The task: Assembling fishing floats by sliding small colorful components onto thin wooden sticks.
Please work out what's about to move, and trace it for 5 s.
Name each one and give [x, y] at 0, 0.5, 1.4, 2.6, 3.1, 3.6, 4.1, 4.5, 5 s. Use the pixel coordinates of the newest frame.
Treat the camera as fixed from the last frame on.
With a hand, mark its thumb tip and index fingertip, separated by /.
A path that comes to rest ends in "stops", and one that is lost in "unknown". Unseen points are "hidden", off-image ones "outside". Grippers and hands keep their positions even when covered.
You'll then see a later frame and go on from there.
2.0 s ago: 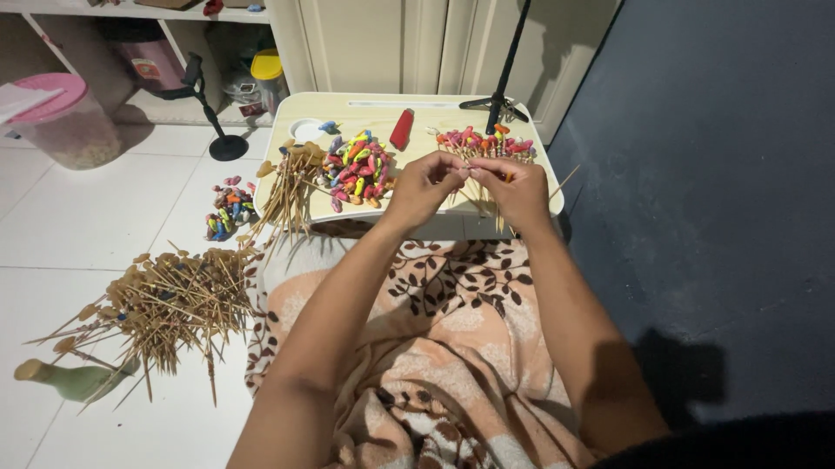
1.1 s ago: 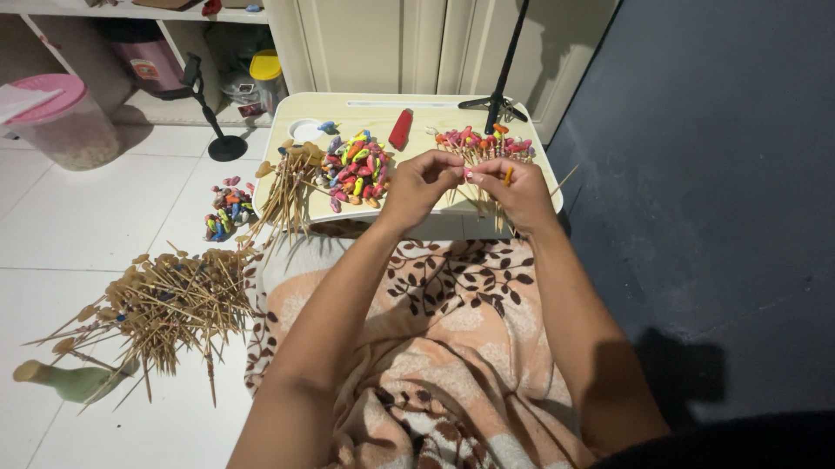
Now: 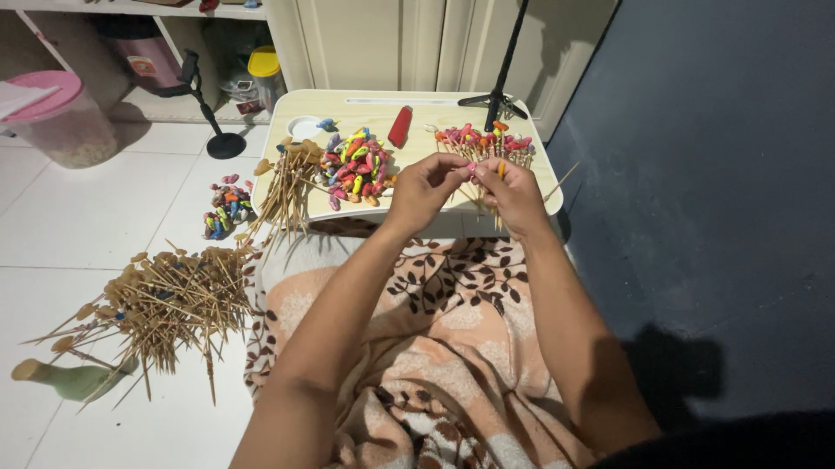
small yellow-orange hand tool: [501, 171] [504, 184] stops

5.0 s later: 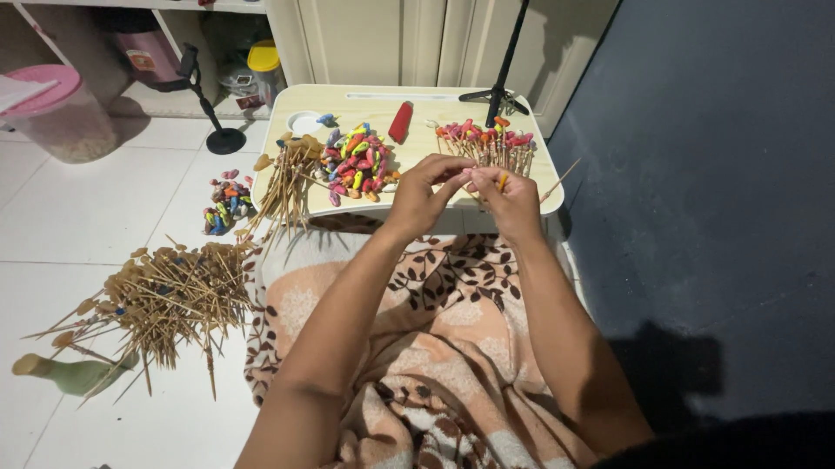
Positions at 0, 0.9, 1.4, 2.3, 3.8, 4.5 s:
small yellow-orange hand tool: [502, 181] [499, 184] [493, 182] hidden [523, 169] [563, 163]
thin wooden stick: [561, 181] [561, 181] [561, 181] [561, 181] [561, 181] [543, 199]
left hand: [469, 176]/[473, 160] [464, 177]/[464, 157] [459, 179]/[458, 161] [358, 146]/[357, 140] [438, 197]/[440, 180] [438, 196]/[440, 180]
right hand: [475, 176]/[473, 173] [469, 176]/[474, 159] [463, 178]/[466, 161] [436, 198]/[446, 176] [503, 172]/[506, 161] [541, 161]/[549, 157]

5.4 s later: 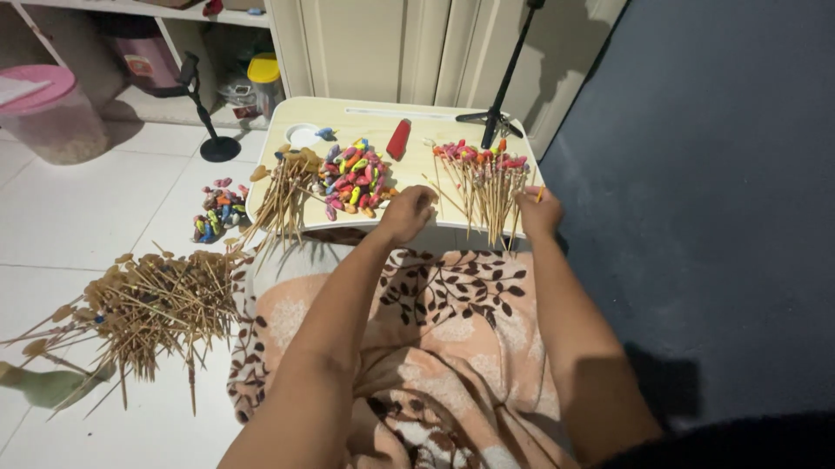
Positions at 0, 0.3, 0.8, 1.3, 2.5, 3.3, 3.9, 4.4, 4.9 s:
small yellow-orange hand tool: [539, 195] [536, 194] [533, 195] [535, 197] [530, 195] [525, 199] [528, 192] [531, 187] [504, 221]
wooden stick with orange float: hidden hidden hidden hidden hidden hidden [507, 193] [529, 167] [440, 234]
left hand: [430, 213]/[432, 198] [429, 213]/[432, 198] [429, 214]/[432, 199] [432, 220]/[433, 207] [396, 267]/[403, 226] [393, 258]/[394, 227] [393, 259]/[395, 230] [394, 260]/[394, 232] [384, 249]/[380, 223]
right hand: [517, 194]/[527, 188] [511, 191]/[522, 192] [511, 199]/[516, 192] [508, 197]/[521, 197] [506, 198]/[515, 200] [500, 198]/[508, 190] [502, 193]/[507, 197] [522, 182]/[523, 191] [458, 251]/[451, 260]

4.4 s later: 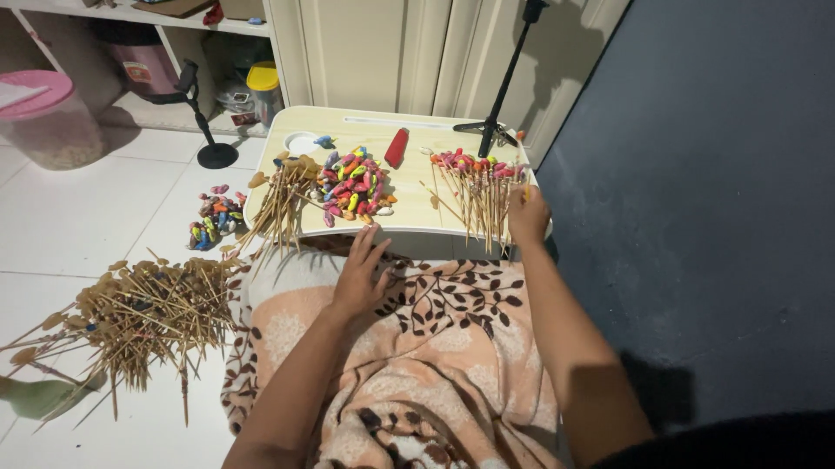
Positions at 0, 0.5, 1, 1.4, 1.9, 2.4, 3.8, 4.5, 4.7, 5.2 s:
small yellow-orange hand tool: [526, 195] [500, 230] [474, 263] [454, 290] [445, 282] [437, 266] [453, 263] stops
wooden stick with orange float: [524, 176] [435, 243] [441, 285] [433, 268] [431, 227] [441, 221] [496, 222] [483, 199] [493, 216] [508, 240]
left hand: [389, 268]/[390, 241] [379, 258]/[375, 232] [393, 265]/[392, 246] [390, 263]/[393, 251] [398, 269]/[393, 253] [407, 264]/[404, 248] [430, 255]/[430, 236] stops
right hand: [518, 191]/[518, 200] [454, 260]/[446, 269] [455, 279]/[442, 283] [457, 273]/[435, 267] [446, 278]/[436, 261] [431, 267]/[430, 256] [438, 256]/[434, 251] stops

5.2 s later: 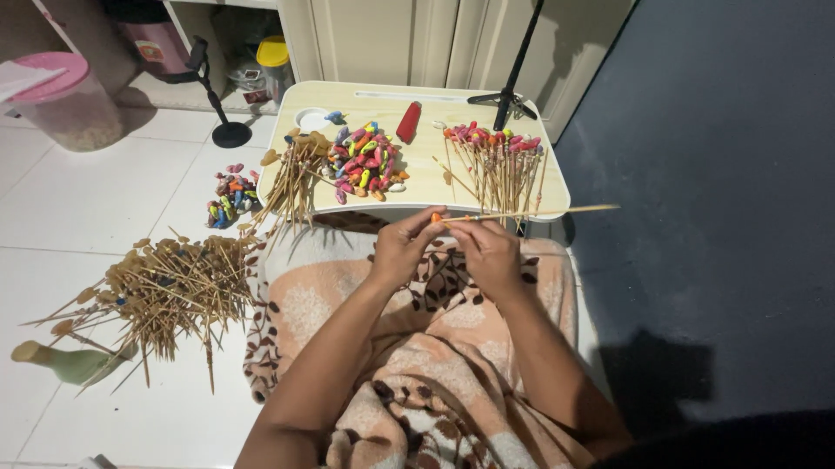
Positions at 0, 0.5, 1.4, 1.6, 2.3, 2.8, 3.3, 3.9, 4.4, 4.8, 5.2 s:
wooden stick with orange float: [524, 214] [533, 214] [516, 194] [455, 217] [461, 246] [508, 283] [533, 250] [540, 232] [541, 240] [535, 249] [536, 249]
left hand: [443, 229]/[444, 209] [444, 227]/[444, 205] [453, 223]/[447, 204] [450, 224]/[449, 201] [439, 230]/[454, 209] [445, 232]/[454, 215] [450, 226]/[454, 213] [451, 221]/[457, 210] stops
right hand: [457, 231]/[449, 226] [452, 235]/[456, 223] [458, 223]/[456, 220] [457, 221]/[456, 222] [457, 234]/[454, 226] [457, 232]/[457, 221] [462, 232]/[463, 228] [460, 225]/[459, 229] [463, 224]/[461, 226] [460, 224]/[466, 217] [464, 228]/[465, 218]

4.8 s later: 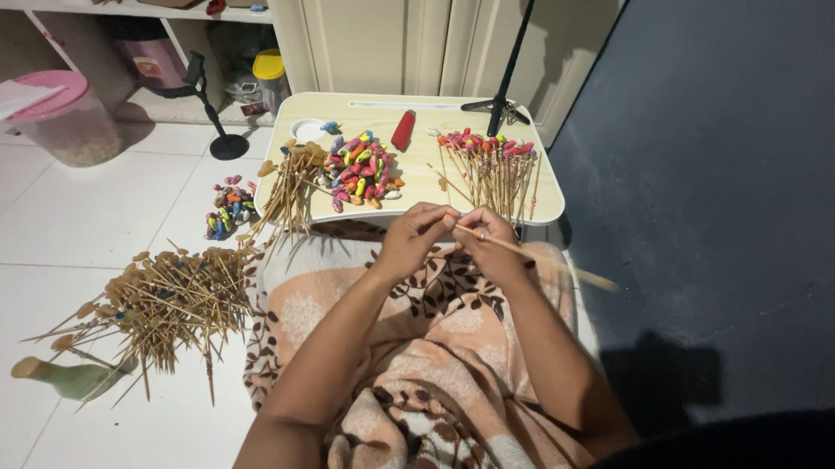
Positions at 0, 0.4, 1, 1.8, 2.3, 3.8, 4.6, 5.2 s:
small yellow-orange hand tool: hidden hidden hidden hidden hidden [458, 245] [485, 236] [504, 237]
wooden stick with orange float: [531, 254] [532, 253] [540, 250] [523, 285] [467, 266] [475, 246] [526, 163] [479, 241]
left hand: [450, 223]/[457, 216] [451, 224]/[453, 216] [456, 231]/[457, 215] [463, 240]/[463, 216] [458, 245]/[461, 228] [450, 231]/[456, 217] [443, 231]/[446, 236] [467, 252]/[472, 214]
right hand: [456, 231]/[462, 224] [460, 234]/[460, 224] [462, 235]/[463, 223] [461, 232]/[466, 223] [466, 230]/[463, 236] [448, 246]/[453, 229] [451, 239]/[473, 200] [484, 240]/[474, 228]

